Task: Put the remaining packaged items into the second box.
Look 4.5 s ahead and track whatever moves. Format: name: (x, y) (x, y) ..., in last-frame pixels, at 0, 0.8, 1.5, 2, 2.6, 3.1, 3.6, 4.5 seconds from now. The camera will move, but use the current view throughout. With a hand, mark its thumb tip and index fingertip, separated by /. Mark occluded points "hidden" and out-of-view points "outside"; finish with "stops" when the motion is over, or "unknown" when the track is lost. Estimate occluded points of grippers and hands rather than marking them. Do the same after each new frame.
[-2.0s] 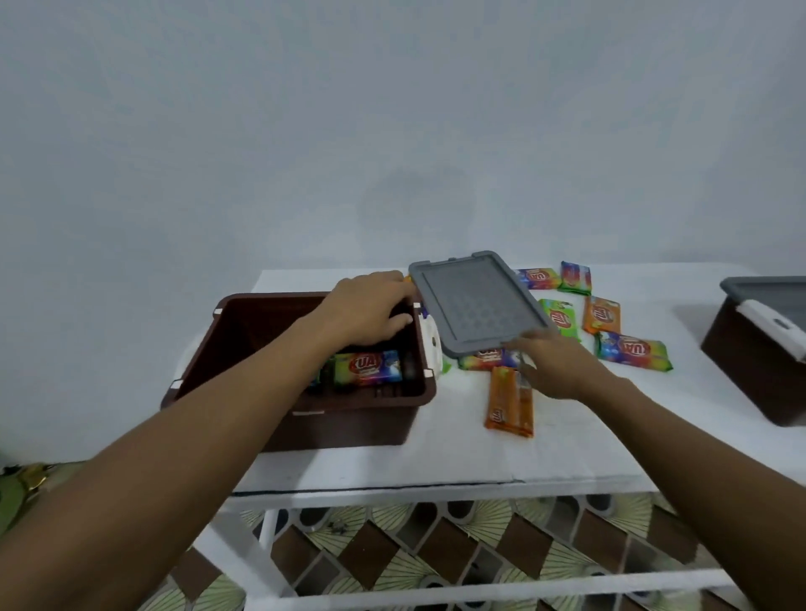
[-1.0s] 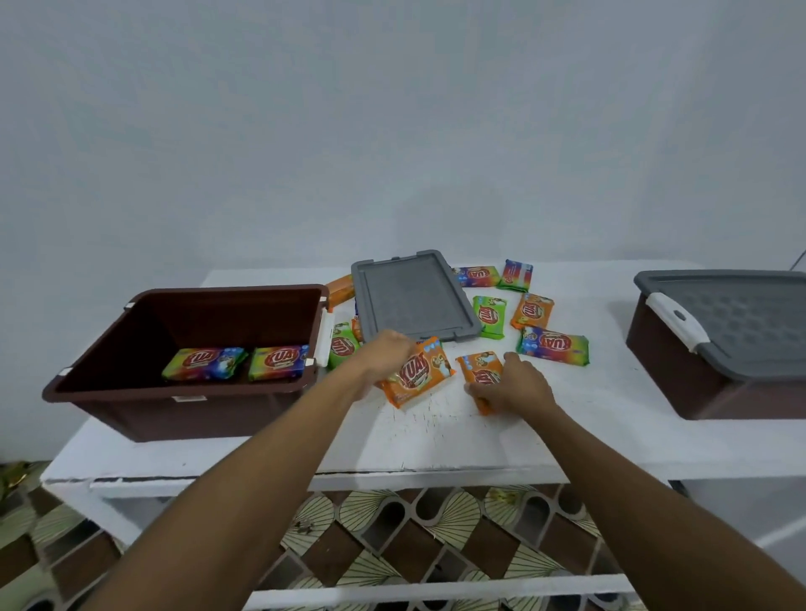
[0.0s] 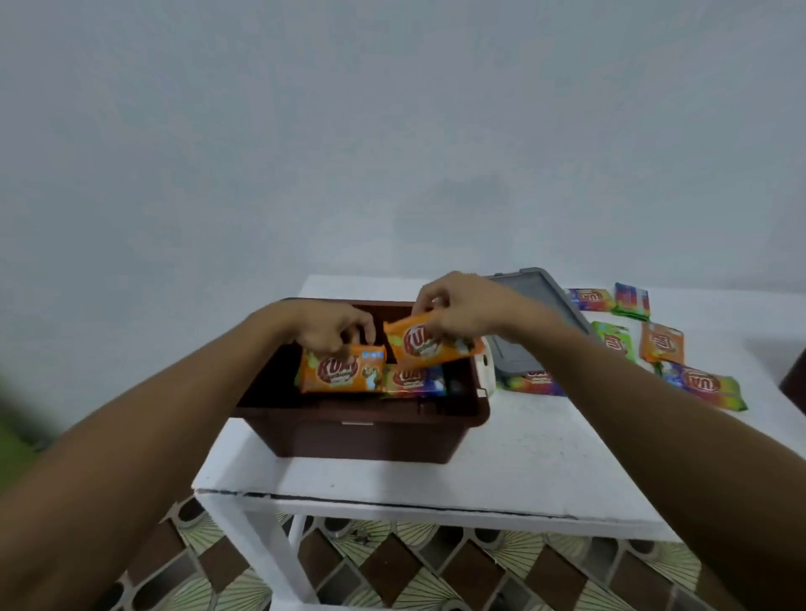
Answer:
orange soap packet: (341, 370) (316, 412) stops
orange soap packet: (428, 340) (394, 412) (405, 415) stops
rainbow soap packet: (534, 382) (534, 382) (534, 382) (534, 382) (534, 382) (566, 381) (584, 400) (594, 392)
rainbow soap packet: (701, 384) (701, 384) (701, 384) (701, 384) (701, 384) (693, 382) (659, 404) (653, 422)
left hand: (345, 359)/(369, 346) (325, 409)/(332, 412) (328, 383)/(332, 374) (337, 364)/(349, 351) (466, 323)/(463, 318) (564, 380)/(553, 378) (585, 418)/(584, 368) (606, 415)/(584, 366)
right hand: (424, 326)/(413, 322) (408, 413)/(395, 398) (409, 387)/(394, 374) (405, 380)/(404, 356) (525, 366)/(519, 350) (662, 407)/(681, 375) (664, 419)/(693, 374) (653, 445)/(650, 399)

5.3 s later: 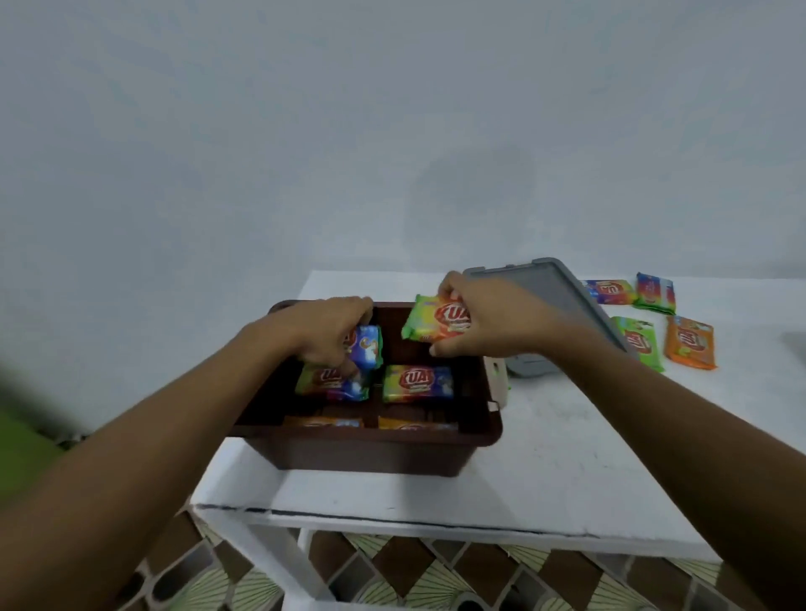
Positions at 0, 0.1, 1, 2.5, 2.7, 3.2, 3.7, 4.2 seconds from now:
rainbow soap packet: (355, 348) (344, 369) (339, 374) (333, 371) stops
rainbow soap packet: (441, 319) (412, 348) (408, 375) stops
green soap packet: (489, 372) (489, 372) (489, 372) (489, 372) (489, 372) (541, 409) (599, 412) (530, 320)
green soap packet: (637, 341) (637, 341) (637, 341) (667, 369) (670, 375) (670, 406) (667, 414) (594, 336)
left hand: (359, 379)/(360, 326) (342, 395)/(349, 348) (361, 372)/(352, 355) (582, 391)/(535, 348) (593, 410)/(545, 363) (581, 423)/(540, 386) (612, 444)/(586, 385) (568, 303)/(528, 308)
right hand: (429, 351)/(440, 302) (407, 375)/(412, 328) (410, 375)/(428, 357) (659, 391)/(673, 370) (667, 398)/(683, 373) (710, 405)/(668, 377) (679, 442)/(661, 392) (574, 327)/(574, 335)

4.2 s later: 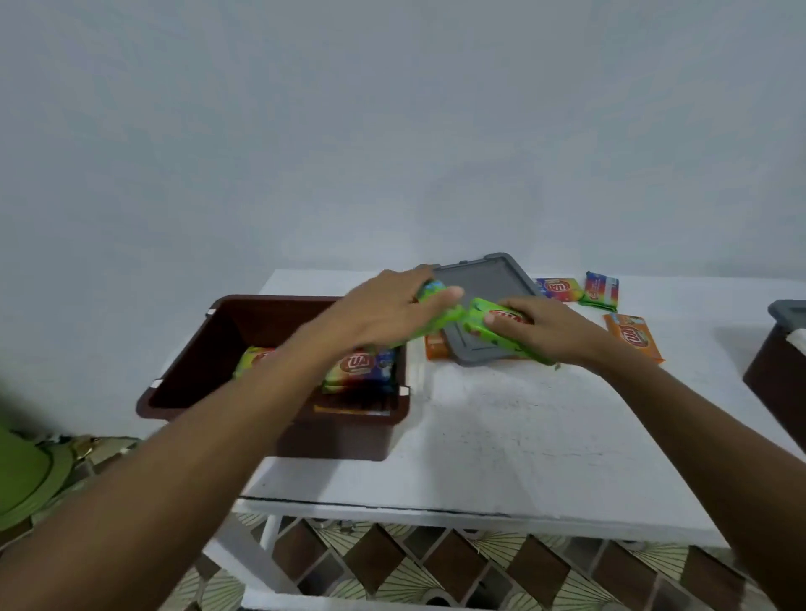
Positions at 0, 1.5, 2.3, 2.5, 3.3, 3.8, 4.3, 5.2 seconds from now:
green soap packet: (436, 310) (255, 408) stops
green soap packet: (506, 326) (351, 411) stops
orange soap packet: (532, 355) (532, 355) (532, 355) (532, 355) (532, 355) (536, 354) (541, 374) (539, 387)
orange soap packet: (633, 336) (633, 336) (633, 336) (633, 336) (629, 351) (622, 360) (621, 368) (634, 396)
left hand: (464, 293)/(437, 299) (280, 382)/(298, 375) (415, 318)/(424, 308) (492, 339)/(497, 326) (581, 398)/(567, 355) (582, 397)/(566, 356) (560, 398)/(568, 369) (565, 361)/(546, 355)
right hand: (483, 317)/(490, 326) (348, 389)/(340, 372) (502, 368)/(500, 336) (560, 371)/(560, 347) (619, 383)/(627, 353) (625, 379)/(638, 350) (643, 379)/(632, 358) (620, 414)/(628, 370)

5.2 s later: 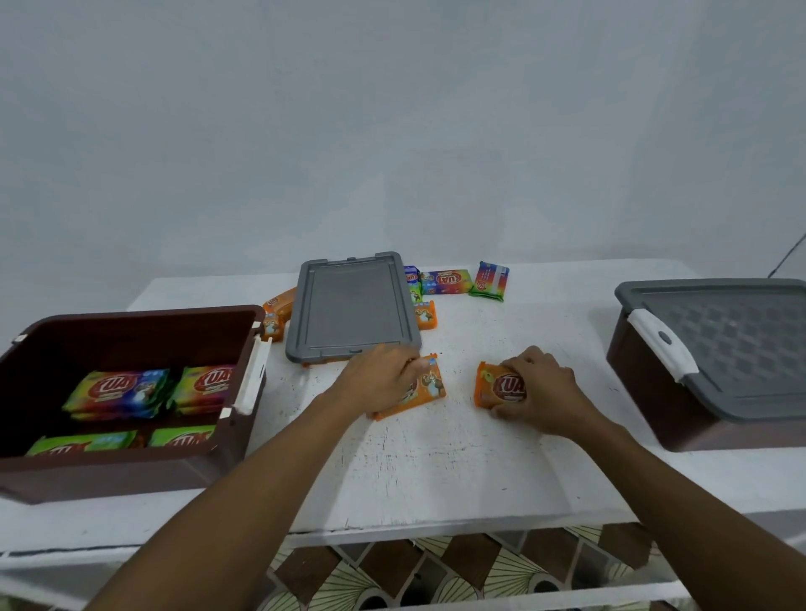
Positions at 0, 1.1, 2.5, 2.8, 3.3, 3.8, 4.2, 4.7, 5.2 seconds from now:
gray plastic lid: (353, 306) (353, 306) (331, 303) (402, 352) (493, 423) (494, 411) stops
orange soap packet: (411, 387) (293, 309) (108, 381) stops
orange soap packet: (505, 385) (399, 314) (203, 374) stops
orange soap packet: (335, 354) (335, 354) (335, 354) (335, 354) (335, 354) (350, 348) (355, 317) (317, 293) (219, 287)
orange soap packet: (424, 315) (424, 315) (424, 315) (424, 315) (424, 315) (424, 315) (400, 315) (400, 314) (377, 308)
left hand: (428, 359)/(418, 353) (287, 344)/(296, 287) (141, 352)/(134, 344) (235, 307)/(229, 305) (360, 303)/(358, 300) (350, 360)/(364, 323) (358, 289)/(358, 299) (312, 262)/(327, 275) (213, 257)/(232, 267)
right hand: (486, 407)/(500, 360) (379, 347)/(398, 291) (316, 330)/(328, 319) (383, 362)/(412, 367) (441, 364)/(464, 363) (436, 332)/(440, 321) (409, 326)/(407, 296) (398, 329)/(391, 299) (363, 327)/(367, 293)

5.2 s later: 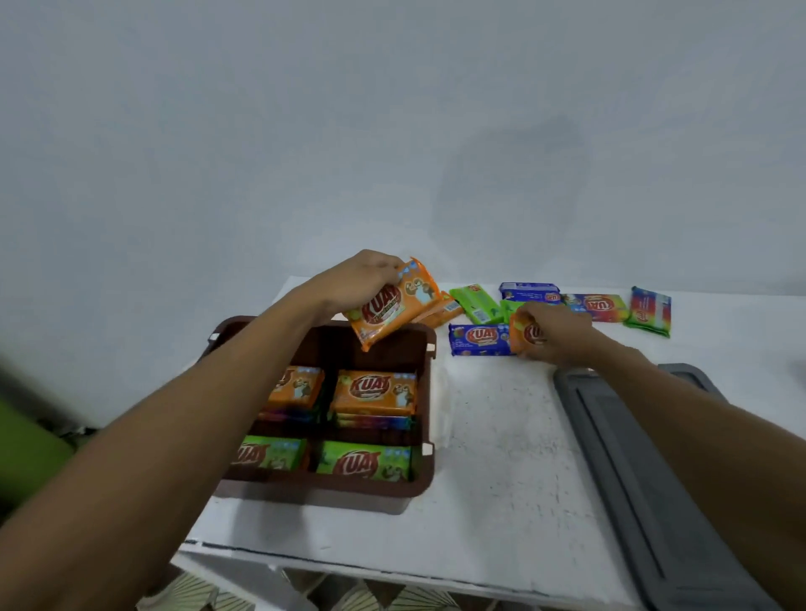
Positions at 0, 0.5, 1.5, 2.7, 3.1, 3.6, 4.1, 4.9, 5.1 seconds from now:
orange soap packet: (393, 302) (302, 357) (254, 447) stops
orange soap packet: (531, 333) (388, 337) (363, 456) stops
rainbow soap packet: (596, 306) (596, 306) (596, 306) (596, 306) (592, 316) (567, 312) (522, 284) (418, 264) (340, 299)
rainbow soap packet: (650, 310) (650, 310) (650, 310) (650, 310) (650, 310) (650, 310) (632, 307) (522, 290) (437, 310)
left hand: (398, 274)/(411, 284) (306, 385)/(301, 338) (284, 401)/(285, 412) (489, 357)/(492, 325) (505, 334)/(504, 315) (560, 301)/(554, 290) (532, 289)/(533, 278) (413, 257)/(395, 235) (330, 292)/(327, 269)
right hand: (517, 353)/(520, 316) (356, 352)/(367, 307) (358, 402)/(346, 412) (603, 328)/(597, 292) (594, 330)/(600, 301) (570, 326)/(576, 290) (626, 322)/(645, 303) (509, 280)/(520, 252) (436, 286)/(461, 269)

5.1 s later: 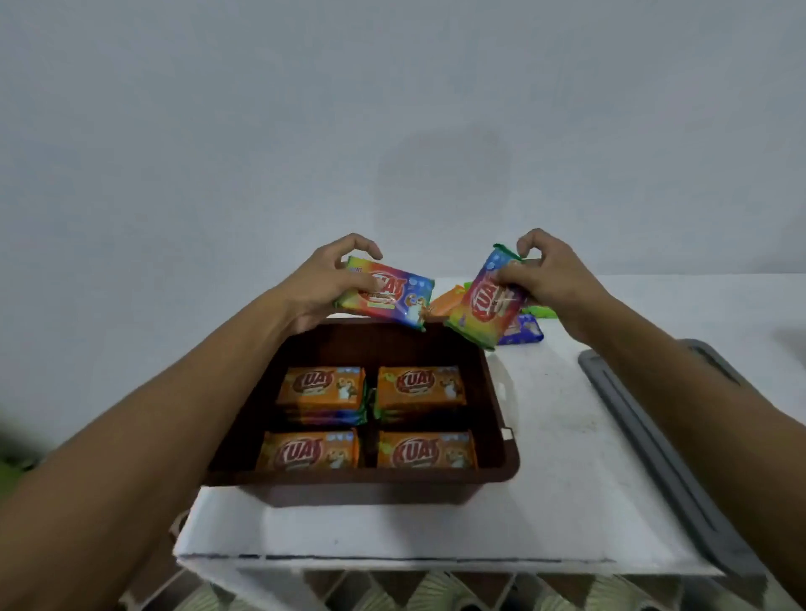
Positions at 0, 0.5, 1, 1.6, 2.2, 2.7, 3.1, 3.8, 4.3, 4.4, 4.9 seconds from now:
rainbow soap packet: (388, 292) (337, 360) (338, 377) (341, 376) (334, 385) stops
rainbow soap packet: (489, 297) (417, 360) (409, 375) (417, 376) (428, 377) (428, 377) (428, 377) (428, 377) (428, 377) (428, 377) hidden
green soap packet: (494, 290) (494, 290) (494, 290) (494, 290) (494, 290) (494, 290) (502, 300) (512, 259) (446, 242) (415, 237) (322, 375)
green soap packet: (542, 310) (542, 310) (542, 310) (542, 310) (542, 310) (542, 310) (546, 303) (579, 293) (518, 280) (501, 282) (424, 386)
left hand: (386, 284)/(381, 261) (333, 350)/(325, 332) (339, 400)/(353, 355) (334, 400)/(346, 347) (373, 329)/(371, 331) (477, 279)/(480, 278) (492, 302)/(513, 281) (519, 283)/(526, 247) (443, 269)/(443, 217) (406, 258)/(405, 207) (339, 376)/(353, 346)
right hand: (493, 273)/(517, 256) (431, 345)/(435, 334) (409, 393)/(411, 360) (415, 397)/(417, 354) (441, 341)/(451, 344) (572, 316)/(561, 309) (559, 317)/(558, 284) (588, 313)/(586, 283) (519, 316)/(523, 266) (502, 317)/(506, 264) (441, 425)/(416, 364)

